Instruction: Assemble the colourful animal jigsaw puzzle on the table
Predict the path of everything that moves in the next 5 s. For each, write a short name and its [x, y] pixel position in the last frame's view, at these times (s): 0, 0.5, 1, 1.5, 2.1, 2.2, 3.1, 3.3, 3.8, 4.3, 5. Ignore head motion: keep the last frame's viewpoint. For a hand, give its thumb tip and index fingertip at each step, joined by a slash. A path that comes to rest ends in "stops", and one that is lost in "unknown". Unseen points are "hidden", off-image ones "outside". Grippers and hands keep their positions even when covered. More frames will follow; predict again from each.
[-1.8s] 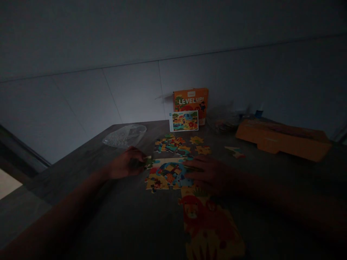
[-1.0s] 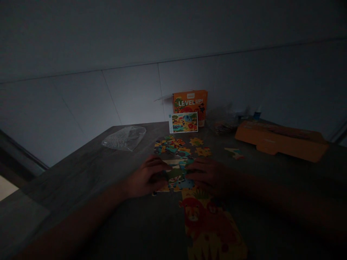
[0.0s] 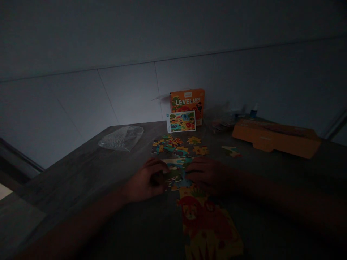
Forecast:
green foliage puzzle piece: [171, 175] [158, 170] [147, 166] [152, 159] [152, 170] [153, 170] [154, 169] [155, 167] [152, 165] [153, 165] [154, 167]
left hand: [166, 183]/[169, 174] [150, 159]/[156, 157] [154, 168]/[155, 163] [150, 163]/[155, 153] [155, 177]/[157, 177] [156, 177]/[157, 177] [152, 172]/[158, 163] [153, 171]/[157, 159] [145, 167]/[157, 171] [144, 165]/[157, 160] [160, 177]/[158, 157]
right hand: [194, 181]/[188, 181] [194, 181]/[188, 182] [194, 182]/[188, 181] [193, 181]/[188, 181] [194, 180]/[188, 182] [194, 180]/[188, 181] [194, 172]/[186, 170] stops

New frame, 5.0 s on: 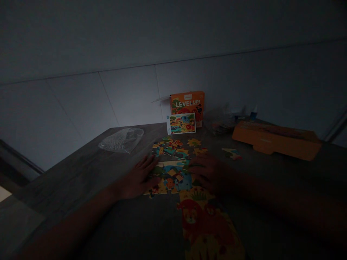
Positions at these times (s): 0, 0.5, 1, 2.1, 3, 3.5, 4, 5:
green, blue and yellow puzzle piece: hidden hidden hidden [172, 201] [165, 208] [175, 208] [178, 216] [174, 210]
left hand: [160, 179]/[158, 159] [158, 149]/[155, 145] [175, 133]/[172, 131] [171, 222]/[179, 194] [175, 192]/[168, 193] [170, 188]/[174, 189] [168, 232]/[187, 203] [167, 232]/[178, 187]

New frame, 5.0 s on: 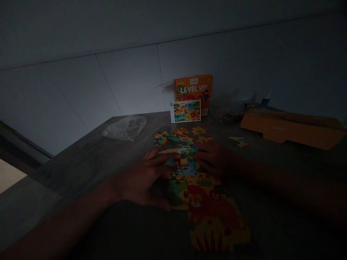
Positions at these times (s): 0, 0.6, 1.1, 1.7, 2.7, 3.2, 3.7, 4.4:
green, blue and yellow puzzle piece: [178, 195] [174, 210] [146, 175] [156, 193] [165, 170] [161, 168] hidden hidden
yellow puzzle piece with green patch: [198, 131] [198, 131] [198, 131] [198, 131] [198, 131] [199, 130] [179, 171] [179, 210]
left hand: [171, 214]/[182, 174] [170, 235]/[179, 197] [142, 191]/[147, 170] [151, 210]/[156, 188] [168, 182]/[165, 168] [166, 173]/[168, 162] [172, 168]/[165, 179] [175, 197]/[168, 193]
right hand: [198, 160]/[197, 162] [197, 160]/[196, 161] [198, 160]/[197, 162] [198, 160]/[196, 162] [197, 134]/[195, 129] [193, 125]/[195, 124] unknown

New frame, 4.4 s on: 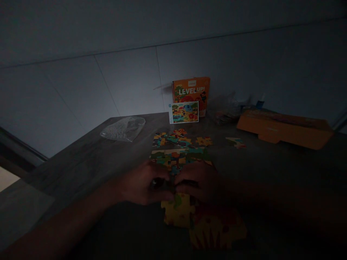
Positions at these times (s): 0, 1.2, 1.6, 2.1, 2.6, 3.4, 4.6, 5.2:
green, blue and yellow puzzle piece: hidden hidden hidden hidden hidden hidden [163, 164] [173, 188]
yellow puzzle piece with green patch: [178, 209] [178, 227] [179, 230] [177, 228] [178, 231] [175, 229] stops
left hand: [174, 197]/[167, 193] [167, 254]/[176, 213] [165, 257]/[172, 219] [167, 259]/[171, 218] [170, 257]/[182, 222] [166, 200]/[179, 199] [161, 168]/[159, 160] [172, 175]/[165, 177]
right hand: [175, 190]/[175, 191] [180, 173]/[190, 183] [181, 175]/[190, 184] [181, 175]/[190, 184] [181, 177]/[187, 186] [190, 231]/[203, 227] [190, 167]/[189, 171] [186, 182]/[179, 171]

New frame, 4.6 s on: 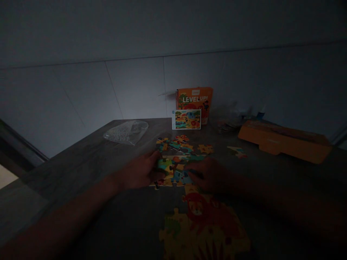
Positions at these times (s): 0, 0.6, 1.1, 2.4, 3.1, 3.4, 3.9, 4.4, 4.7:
green, blue and yellow puzzle piece: [165, 169] [175, 194] [176, 195] [164, 173] [164, 172] [159, 168] [171, 170] [169, 170] [169, 174]
left hand: [163, 173]/[161, 164] [174, 181]/[168, 183] [177, 183]/[168, 184] [170, 181]/[175, 167] [169, 182]/[172, 159] [162, 179]/[164, 160] [173, 184]/[175, 161] [160, 165]/[162, 158] [156, 160]/[160, 156]
right hand: [191, 174]/[190, 178] [188, 189]/[181, 177] [188, 191]/[181, 179] [186, 175]/[177, 166] [188, 173]/[188, 173] [187, 179]/[185, 169] [188, 175]/[185, 170] [194, 175]/[178, 174] [193, 178]/[178, 179]

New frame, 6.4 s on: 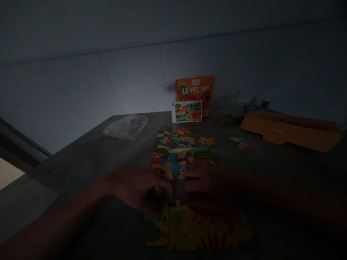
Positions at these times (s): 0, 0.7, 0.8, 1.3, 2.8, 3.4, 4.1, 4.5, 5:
left hand: [161, 230]/[169, 207] [162, 221]/[162, 231] [161, 220]/[164, 234] [162, 223]/[175, 243] [154, 238]/[167, 250] [157, 231]/[169, 236] [168, 233]/[154, 217] [172, 189]/[165, 189] [165, 161]/[170, 157]
right hand: [190, 205]/[195, 197] [190, 204]/[194, 197] [190, 204]/[194, 197] [190, 204]/[193, 197] [189, 203]/[195, 198] [190, 203]/[195, 197] [196, 181]/[192, 186] [195, 187]/[194, 191] [187, 167]/[181, 166]

